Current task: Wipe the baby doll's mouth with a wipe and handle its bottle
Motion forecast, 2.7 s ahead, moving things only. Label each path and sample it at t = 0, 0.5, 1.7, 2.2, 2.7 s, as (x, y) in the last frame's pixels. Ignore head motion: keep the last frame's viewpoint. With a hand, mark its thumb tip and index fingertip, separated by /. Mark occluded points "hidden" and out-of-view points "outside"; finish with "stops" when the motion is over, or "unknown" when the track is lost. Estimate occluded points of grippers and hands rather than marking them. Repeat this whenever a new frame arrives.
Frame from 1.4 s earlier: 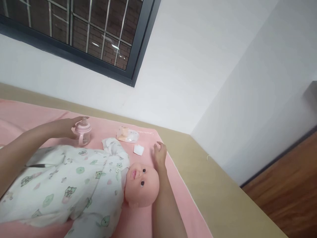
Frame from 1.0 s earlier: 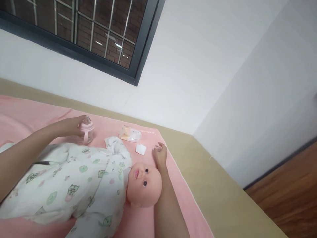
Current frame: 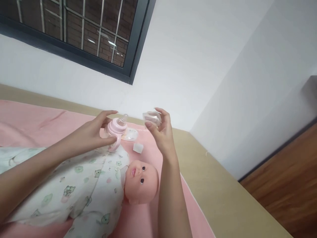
pink baby bottle with handles: (115, 131) (116, 132) (157, 139) (156, 144) (156, 145)
clear plastic bottle cap: (152, 118) (129, 122) (162, 130) (162, 136) (162, 137)
right hand: (146, 122)/(155, 108) (116, 134)/(125, 108) (156, 136)/(169, 120) (154, 141)/(166, 129) (170, 143)/(173, 140)

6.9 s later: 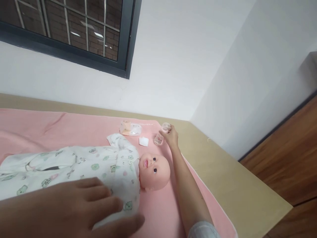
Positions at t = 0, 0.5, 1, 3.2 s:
pink baby bottle with handles: (161, 136) (151, 125) (133, 126) (81, 132)
clear plastic bottle cap: (166, 128) (161, 114) (151, 116) (158, 140)
right hand: (161, 131)/(166, 127) (151, 122)/(157, 109) (137, 127)/(149, 106) (155, 143)/(162, 134)

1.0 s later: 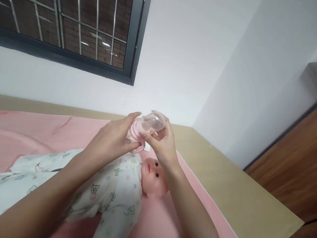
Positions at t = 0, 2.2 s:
pink baby bottle with handles: (137, 131) (87, 135)
clear plastic bottle cap: (155, 122) (160, 145)
left hand: (139, 141)/(141, 116) (84, 134)/(83, 122)
right hand: (142, 132)/(153, 113) (157, 148)/(164, 139)

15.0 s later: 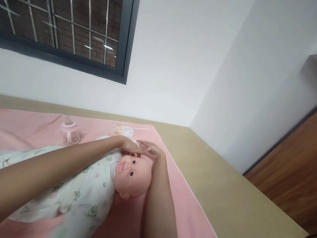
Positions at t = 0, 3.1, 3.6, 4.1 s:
white wipe: hidden hidden (112, 161) (118, 157)
right hand: (140, 142)/(137, 142) (137, 138)/(134, 135) stops

